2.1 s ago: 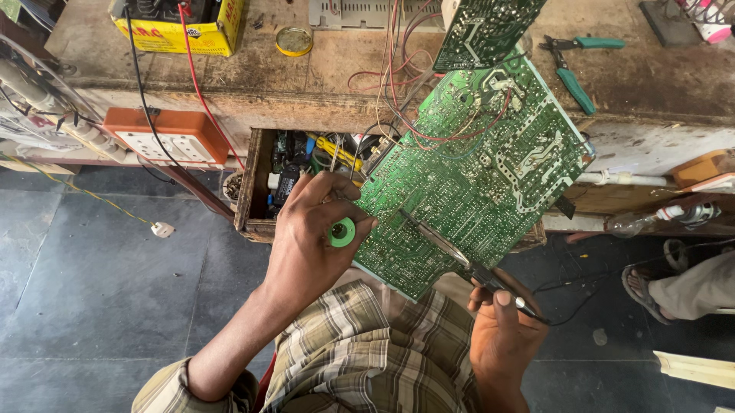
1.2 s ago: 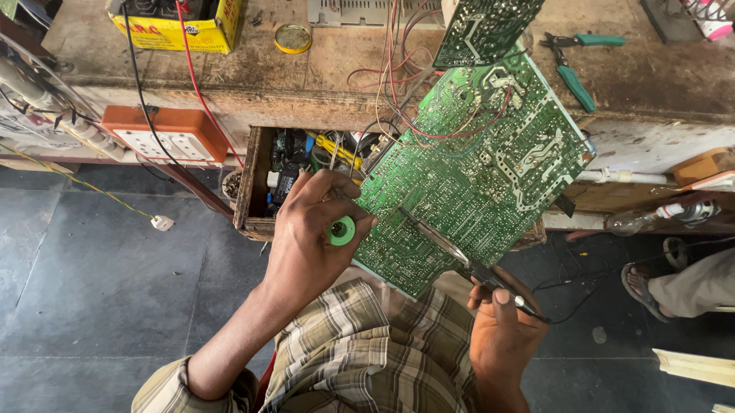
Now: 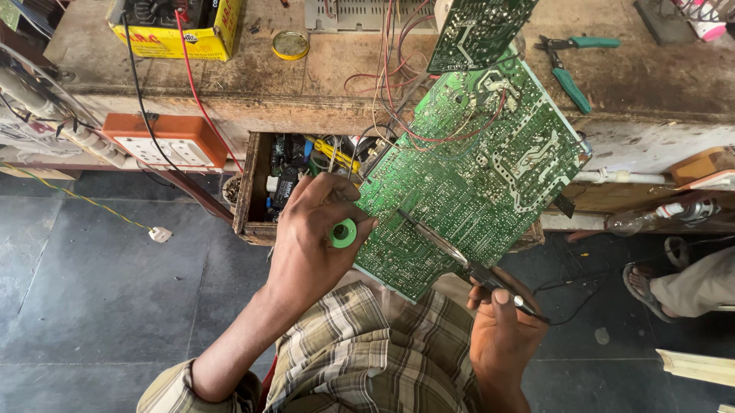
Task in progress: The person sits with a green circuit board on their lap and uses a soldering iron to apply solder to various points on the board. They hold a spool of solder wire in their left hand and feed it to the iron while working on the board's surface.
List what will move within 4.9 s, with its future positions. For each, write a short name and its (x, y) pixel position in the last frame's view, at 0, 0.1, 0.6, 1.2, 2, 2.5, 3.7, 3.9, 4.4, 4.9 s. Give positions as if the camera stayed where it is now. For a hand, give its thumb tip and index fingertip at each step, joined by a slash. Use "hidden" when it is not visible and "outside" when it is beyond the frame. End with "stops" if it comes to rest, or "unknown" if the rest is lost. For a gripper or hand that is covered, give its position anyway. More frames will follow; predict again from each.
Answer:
green solder wire spool: (341, 233) (342, 233) (342, 233) (340, 232) (296, 240) (259, 253) (262, 249) (268, 264) (321, 286) (320, 284)
black-handled soldering iron: (477, 271) (476, 270) (475, 272) (476, 272) (501, 260) (493, 259) (493, 256) (503, 255) (507, 263) (502, 268)
left hand: (370, 225)/(363, 217) (370, 225)/(363, 217) (371, 226)/(363, 216) (370, 226)/(363, 216) (336, 222)/(328, 215) (296, 231)/(293, 232) (292, 232)/(290, 236) (302, 242)/(301, 246) (358, 265)/(349, 260) (357, 266)/(350, 260)
right hand: (500, 292)/(496, 273) (499, 291)/(495, 272) (496, 294)/(496, 273) (501, 296)/(498, 273) (530, 286)/(523, 263) (519, 284)/(514, 262) (521, 281)/(517, 259) (532, 282)/(525, 262) (539, 289)/(532, 269) (527, 298)/(524, 278)

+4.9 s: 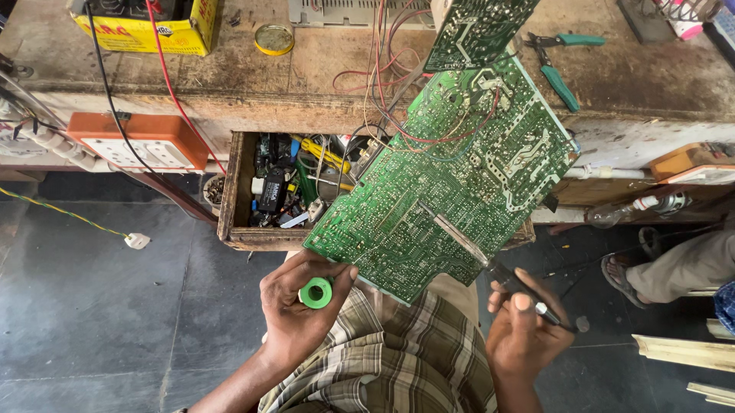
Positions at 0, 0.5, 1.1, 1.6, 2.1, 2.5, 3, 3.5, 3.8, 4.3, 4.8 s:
green solder wire spool: (316, 293) (317, 293) (316, 292) (316, 291) (304, 254) (297, 239) (315, 212) (347, 221) stops
left hand: (353, 272)/(346, 266) (353, 272)/(345, 268) (353, 272)/(346, 267) (352, 266)/(342, 262) (342, 234)/(334, 230) (337, 223)/(326, 218) (358, 211)/(349, 203) (374, 217)/(365, 207) stops
right hand: (521, 296)/(516, 277) (507, 306)/(511, 284) (515, 303)/(514, 280) (523, 291)/(518, 270) (524, 292)/(518, 271) (529, 293)/(521, 271) (528, 291)/(521, 268) (521, 285)/(513, 262) stops

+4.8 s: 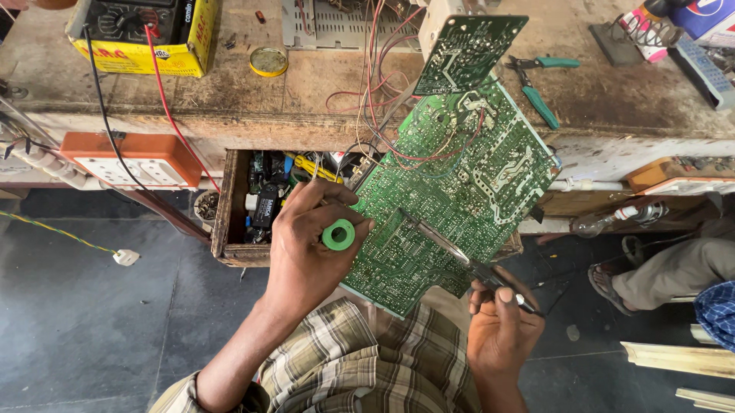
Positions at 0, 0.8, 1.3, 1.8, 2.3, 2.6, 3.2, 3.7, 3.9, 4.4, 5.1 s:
right hand: (505, 292)/(499, 270) (503, 289)/(495, 269) (503, 289)/(495, 269) (505, 290)/(496, 270) (500, 295)/(496, 274) (502, 295)/(496, 274) (503, 293)/(497, 274) (502, 293)/(495, 273) (502, 293)/(495, 273) (502, 290)/(492, 270) (493, 302)/(492, 281)

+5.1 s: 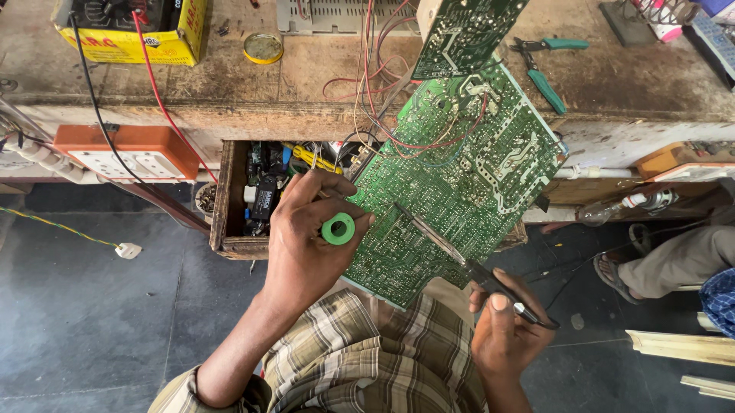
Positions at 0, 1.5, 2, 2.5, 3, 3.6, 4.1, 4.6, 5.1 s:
right hand: (497, 296)/(497, 275) (503, 287)/(499, 265) (503, 287)/(500, 265) (496, 284)/(494, 263) (497, 284)/(494, 264) (494, 286)/(492, 265) (496, 281)/(490, 261) (495, 283)/(491, 262) (493, 293)/(493, 272)

